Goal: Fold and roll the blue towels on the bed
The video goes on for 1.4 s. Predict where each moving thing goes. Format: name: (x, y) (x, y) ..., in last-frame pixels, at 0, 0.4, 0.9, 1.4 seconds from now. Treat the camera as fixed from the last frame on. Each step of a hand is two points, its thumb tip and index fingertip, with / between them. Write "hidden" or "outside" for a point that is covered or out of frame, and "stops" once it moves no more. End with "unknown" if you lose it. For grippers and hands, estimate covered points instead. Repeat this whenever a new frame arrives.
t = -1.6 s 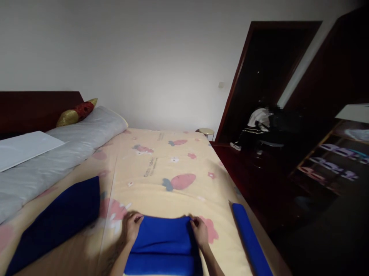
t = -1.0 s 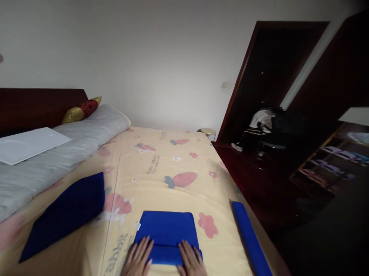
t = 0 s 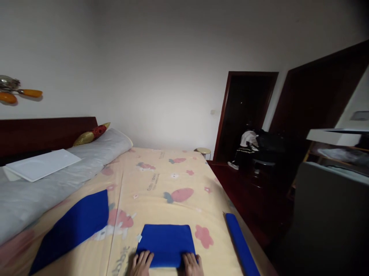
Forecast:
left hand: (144, 272)/(154, 255) (152, 269)/(162, 250) outside/(165, 252) (141, 275)/(152, 250)
right hand: (183, 267)/(179, 259) (170, 263)/(166, 251) (173, 271)/(167, 250) (188, 270)/(182, 250)

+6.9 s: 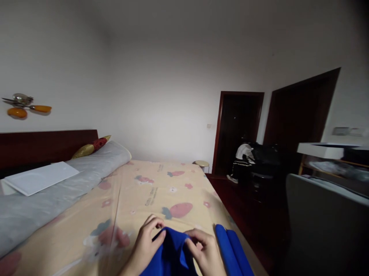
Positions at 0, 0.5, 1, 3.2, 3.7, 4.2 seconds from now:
blue towel: (170, 255) (176, 251) (170, 248) outside (148, 274) (148, 274)
left hand: (166, 233)/(162, 235) (166, 236)/(165, 238) (126, 247)/(134, 238) outside outside/(151, 269) (142, 271)/(146, 252)
right hand: (182, 236)/(181, 241) (184, 238)/(180, 239) (209, 228)/(207, 226) unknown

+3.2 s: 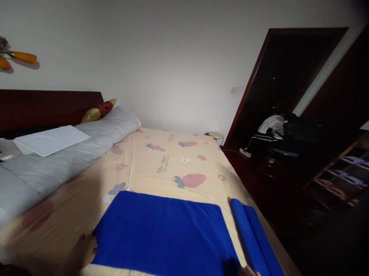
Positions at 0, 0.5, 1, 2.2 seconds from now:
blue towel: (166, 234) (163, 232) (163, 233) (166, 223)
left hand: (93, 245)/(95, 249) (161, 243)/(166, 228) (157, 230)/(160, 215) (135, 201)/(133, 191)

